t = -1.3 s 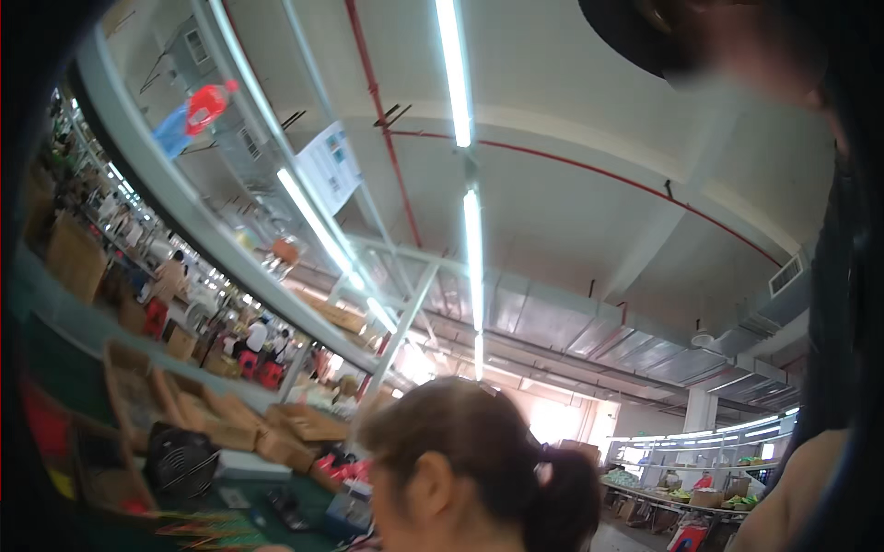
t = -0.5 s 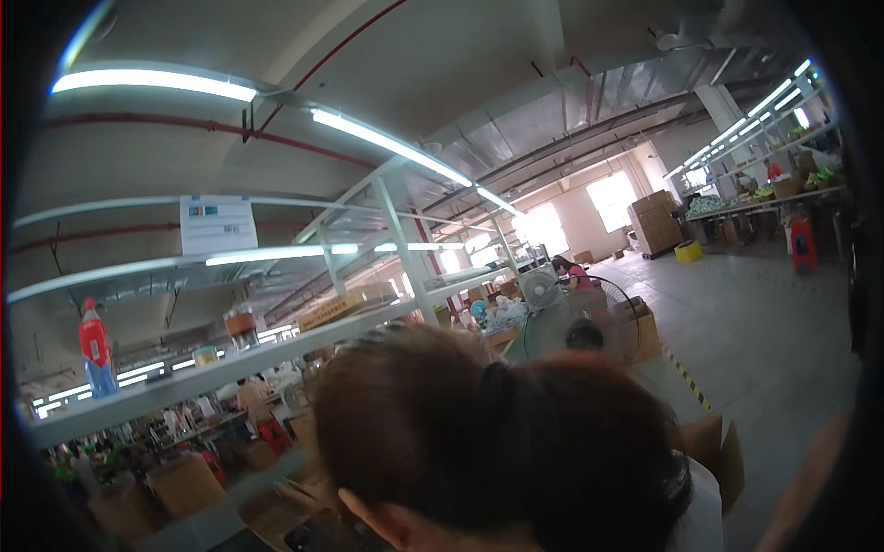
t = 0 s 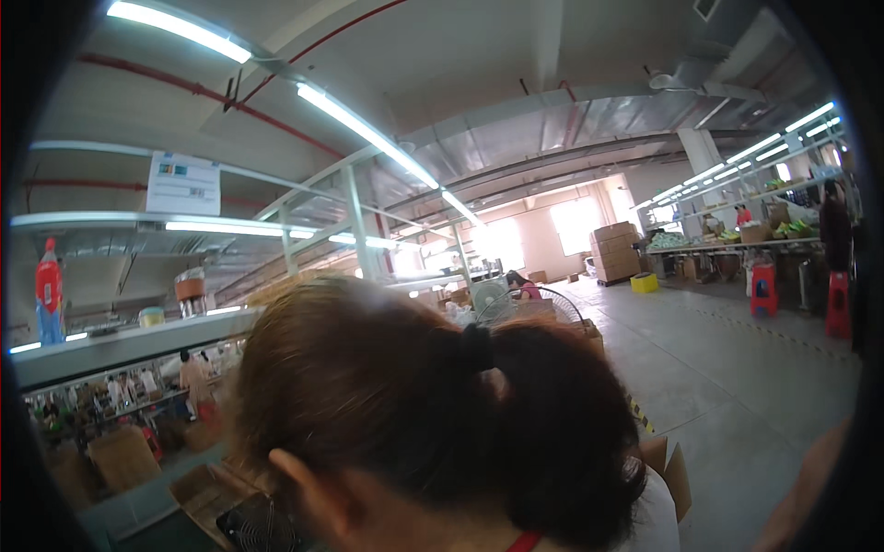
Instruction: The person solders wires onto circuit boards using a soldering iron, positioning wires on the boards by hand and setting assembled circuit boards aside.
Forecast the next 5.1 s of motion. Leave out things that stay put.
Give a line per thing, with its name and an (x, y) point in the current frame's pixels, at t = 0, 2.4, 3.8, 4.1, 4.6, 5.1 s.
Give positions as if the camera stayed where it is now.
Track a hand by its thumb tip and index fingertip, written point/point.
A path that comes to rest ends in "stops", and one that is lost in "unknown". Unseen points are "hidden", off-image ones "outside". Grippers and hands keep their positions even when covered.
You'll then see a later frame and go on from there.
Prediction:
grey soldering iron with solder feed tube: hidden (458, 510) (507, 496) (517, 484) (524, 483) (528, 482)
right hand: (454, 408)/(435, 416) (453, 505)/(453, 508) (498, 503)/(495, 498) (505, 489)/(503, 484) (514, 488)/(510, 481) (521, 486)/(517, 482)

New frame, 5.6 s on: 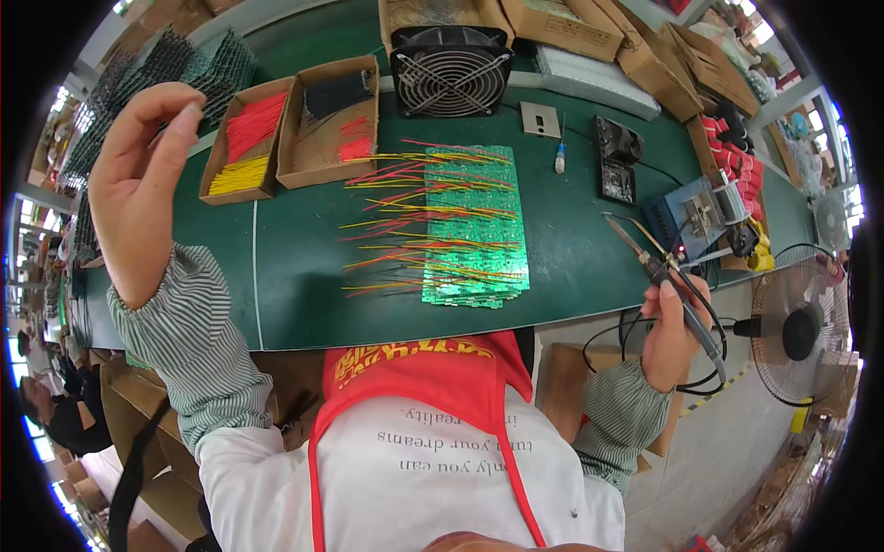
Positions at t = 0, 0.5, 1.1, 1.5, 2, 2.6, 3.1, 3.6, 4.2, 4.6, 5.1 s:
grey soldering iron with solder feed tube: (673, 290) (666, 281) (657, 274) (653, 274) (641, 267) (643, 273) (636, 258) (628, 244) (626, 243) (626, 243) (631, 251)
small bunch of red wires: hidden hidden hidden hidden (357, 139) (349, 131) (348, 112) (350, 123) (346, 121) stops
left hand: (189, 116)/(195, 98) (319, 127)/(319, 120) (359, 139)/(353, 120) (361, 142)/(356, 138) (355, 146)/(355, 138) (353, 135)/(352, 134) (354, 118)/(351, 116) (354, 128)/(354, 127) (352, 127)/(353, 125) (353, 127)/(353, 125) (350, 120)/(349, 120)
right hand: (668, 283)/(672, 276) (662, 275)/(666, 268) (647, 265)/(653, 259) (641, 264)/(646, 259) (635, 261)/(641, 254) (632, 265)/(637, 256) unknown

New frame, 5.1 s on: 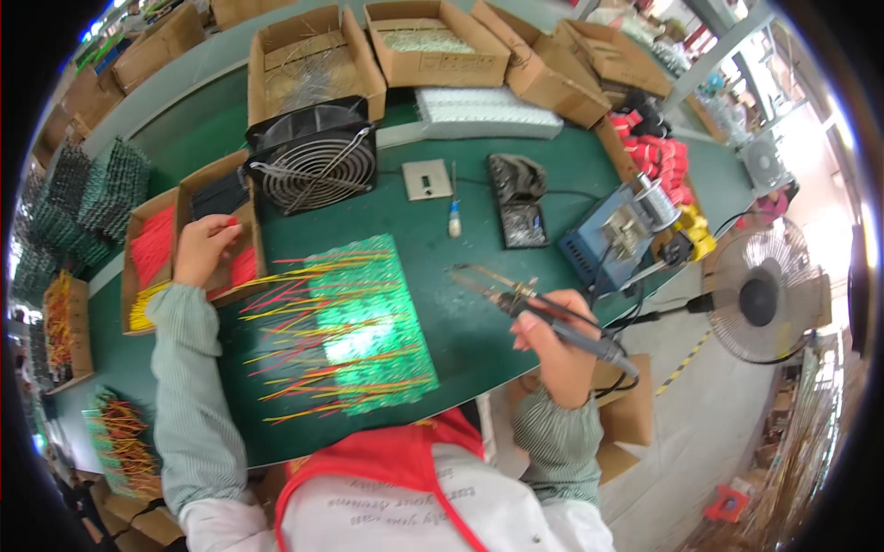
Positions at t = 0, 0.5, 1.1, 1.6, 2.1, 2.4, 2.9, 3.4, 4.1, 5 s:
grey soldering iron with solder feed tube: (543, 319) (543, 318) (549, 321) (547, 322) (547, 319) (547, 319) (536, 308) (464, 300) (465, 300) (422, 288)
small bunch of red wires: (231, 222) (224, 223) (232, 231) (231, 233) (233, 233) (232, 226) (232, 225) (351, 325) (299, 276) (301, 283)
left hand: (236, 228)/(236, 225) (226, 228)/(228, 224) (236, 235)/(236, 231) (233, 240)/(235, 236) (235, 239)/(238, 237) (237, 230)/(240, 229) (235, 232)/(236, 229) (347, 341)/(355, 326) (302, 284)/(300, 277) (312, 289)/(307, 287)
right hand: (526, 319)/(534, 305) (526, 316)/(535, 305) (538, 319)/(546, 305) (538, 319)/(545, 308) (536, 316)/(544, 305) (534, 315)/(541, 304) (524, 309)/(531, 298) (443, 301)/(451, 285) (442, 313)/(451, 287) (400, 298)/(406, 282)

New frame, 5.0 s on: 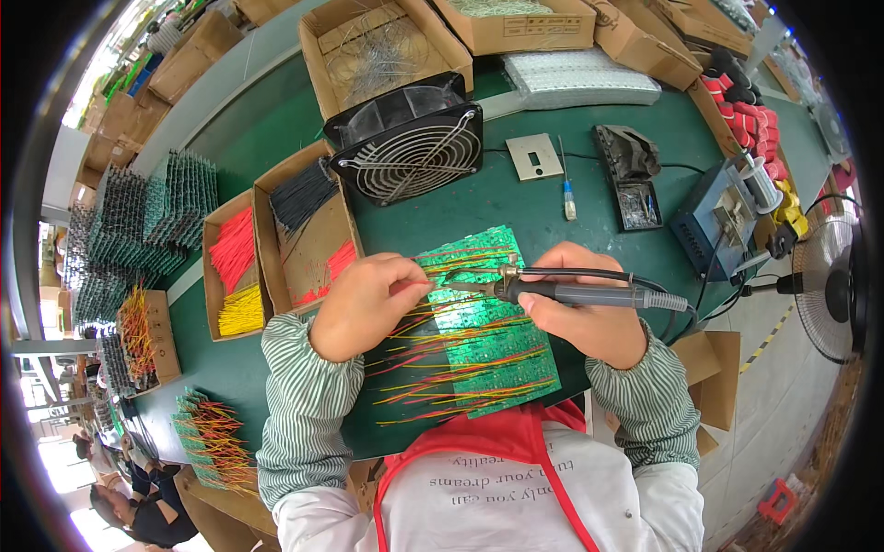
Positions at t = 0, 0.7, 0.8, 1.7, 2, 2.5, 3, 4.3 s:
grey soldering iron with solder feed tube: (552, 293) (560, 286) (576, 284) (688, 260) (725, 244) (748, 224) (734, 219) (629, 321)
small bunch of red wires: (412, 283) (411, 282) (411, 282) (300, 333) (280, 335) (260, 346) (271, 347) (420, 292)
left hand: (425, 289)/(418, 286) (426, 290)/(418, 288) (427, 290)/(419, 287) (314, 340)/(308, 338) (291, 340)/(288, 343) (269, 351)/(267, 355) (284, 352)/(281, 353) (433, 301)/(428, 293)
right hand: (529, 304)/(534, 285) (535, 298)/(540, 278) (551, 297)/(556, 276) (683, 257)/(679, 246) (718, 236)/(711, 229) (739, 217)/(732, 208) (727, 212)/(719, 202) (604, 328)/(609, 307)

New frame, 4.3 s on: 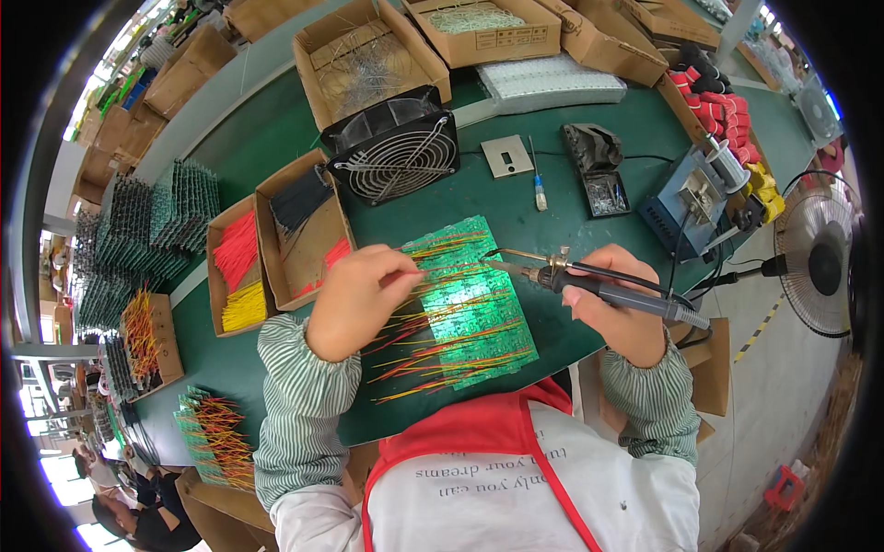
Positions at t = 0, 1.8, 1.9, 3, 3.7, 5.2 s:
grey soldering iron with solder feed tube: (591, 287) (573, 265) (573, 265) (593, 261) (590, 256) (549, 298)
small bunch of red wires: (406, 273) (444, 248) (445, 248) (463, 242) (465, 241) (408, 300)
left hand: (418, 280)/(413, 274) (452, 254)/(444, 250) (455, 254)/(447, 249) (468, 248)/(461, 242) (475, 249)/(468, 243) (418, 307)/(413, 304)
right hand: (568, 294)/(572, 276) (547, 272)/(553, 256) (547, 272)/(553, 256) (568, 266)/(575, 253) (566, 262)/(572, 249) (527, 305)/(533, 292)

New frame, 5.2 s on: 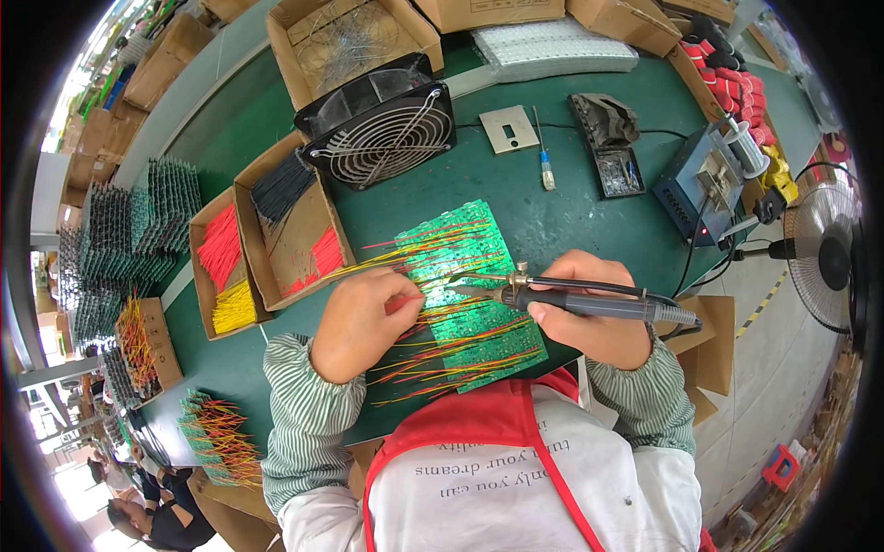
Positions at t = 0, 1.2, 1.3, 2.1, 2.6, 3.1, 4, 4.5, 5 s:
grey soldering iron with solder feed tube: (564, 301) (580, 298) (584, 298) (589, 294) (617, 295) (613, 289) (593, 348) (563, 345) (565, 342)
small bunch of red wires: (405, 298) (431, 287) (426, 288) (454, 278) (431, 251) (479, 267) (423, 332) stops
left hand: (415, 305)/(410, 302) (438, 293)/(434, 289) (433, 291)/(428, 285) (463, 283)/(456, 277) (434, 258)/(428, 252) (486, 274)/(480, 266) (430, 338)/(425, 330) stops
right hand: (538, 309)/(545, 293) (556, 305)/(560, 288) (562, 308)/(566, 288) (567, 303)/(574, 285) (591, 305)/(597, 285) (590, 298)/(595, 281) (566, 357)/(580, 339) (535, 354)/(547, 336) (537, 351)/(549, 333)

